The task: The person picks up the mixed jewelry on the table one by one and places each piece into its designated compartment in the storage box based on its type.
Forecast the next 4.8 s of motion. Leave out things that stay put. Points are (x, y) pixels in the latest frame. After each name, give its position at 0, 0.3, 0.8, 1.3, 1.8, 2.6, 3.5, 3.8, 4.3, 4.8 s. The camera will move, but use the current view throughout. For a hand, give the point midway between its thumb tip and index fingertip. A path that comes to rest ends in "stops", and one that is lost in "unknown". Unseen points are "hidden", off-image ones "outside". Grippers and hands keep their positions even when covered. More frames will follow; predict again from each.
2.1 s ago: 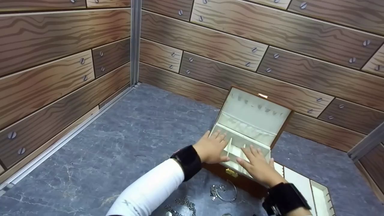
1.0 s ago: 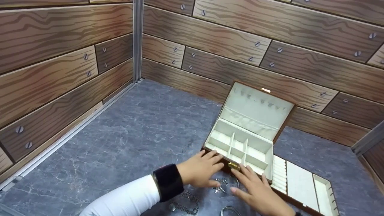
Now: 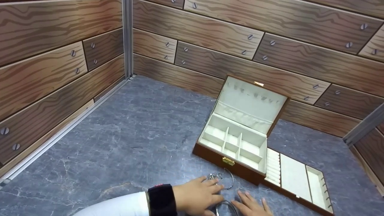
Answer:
silver bangle with pearl ends: (226, 209) (226, 209) (226, 209) (226, 211) (228, 208) (231, 188) (225, 166) (224, 160) (223, 147) (219, 138)
left hand: (224, 208) (224, 209) (224, 210) (224, 209) (224, 203) (223, 182) (218, 160) (218, 154) (217, 142) (211, 133)
right hand: (235, 211) (238, 213) outside outside (243, 212) (244, 187) (238, 166) (237, 161) (236, 150) (233, 143)

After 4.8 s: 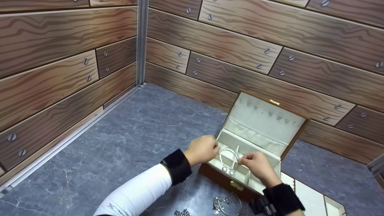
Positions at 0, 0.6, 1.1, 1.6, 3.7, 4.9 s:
silver bangle with pearl ends: (229, 160) (225, 159) (220, 161) (218, 162) stops
silver bangle with charms: (227, 205) (227, 205) (227, 205) (227, 205) (226, 206) (244, 172)
left hand: (219, 153) (210, 158) (211, 158) (212, 158) (222, 205) (241, 166)
right hand: (243, 165) (239, 165) (235, 170) (235, 170) (239, 215) (257, 182)

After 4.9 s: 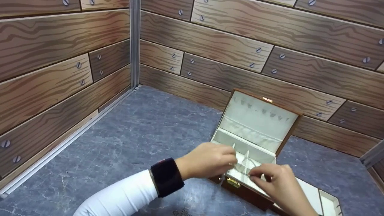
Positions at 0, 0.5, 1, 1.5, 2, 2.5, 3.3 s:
silver bangle with charms: (239, 169) (246, 138) (240, 126) (224, 141) (219, 146) stops
left hand: (236, 163) (209, 154) (208, 157) (207, 157) (208, 157) (208, 157) (240, 179)
right hand: (253, 178) (260, 148) (252, 132) (234, 143) (235, 151) (234, 155) (251, 181)

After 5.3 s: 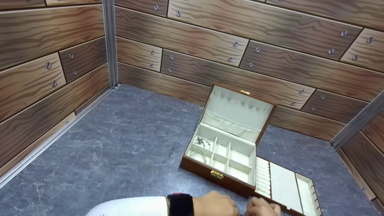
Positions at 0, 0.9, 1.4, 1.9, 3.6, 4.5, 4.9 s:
left hand: outside (259, 191) (212, 155) (209, 159) (205, 159) (178, 203) (179, 206)

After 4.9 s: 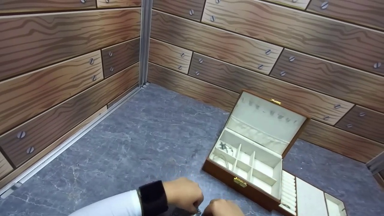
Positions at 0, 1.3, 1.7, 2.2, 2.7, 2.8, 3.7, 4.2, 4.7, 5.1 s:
silver chain necklace with pendant: (196, 214) (232, 188) (253, 159) (254, 140) (256, 127) (257, 124) (252, 120) (251, 121) (251, 122) (249, 124)
left hand: (200, 209) (238, 197) (245, 185) (234, 163) (221, 155) (220, 155) (216, 158) stops
right hand: outside (248, 171) (265, 146) (269, 126) (270, 112) (269, 110) (265, 105) (264, 108) (262, 111) (268, 117)

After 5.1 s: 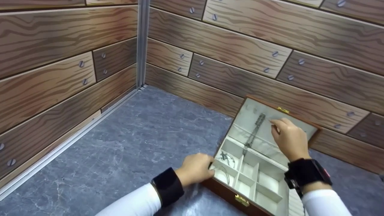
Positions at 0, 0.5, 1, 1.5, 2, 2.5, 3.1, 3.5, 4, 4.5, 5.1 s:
left hand: (217, 170) (254, 196) outside outside outside outside outside outside outside outside outside
right hand: (275, 128) (292, 203) outside outside outside unknown

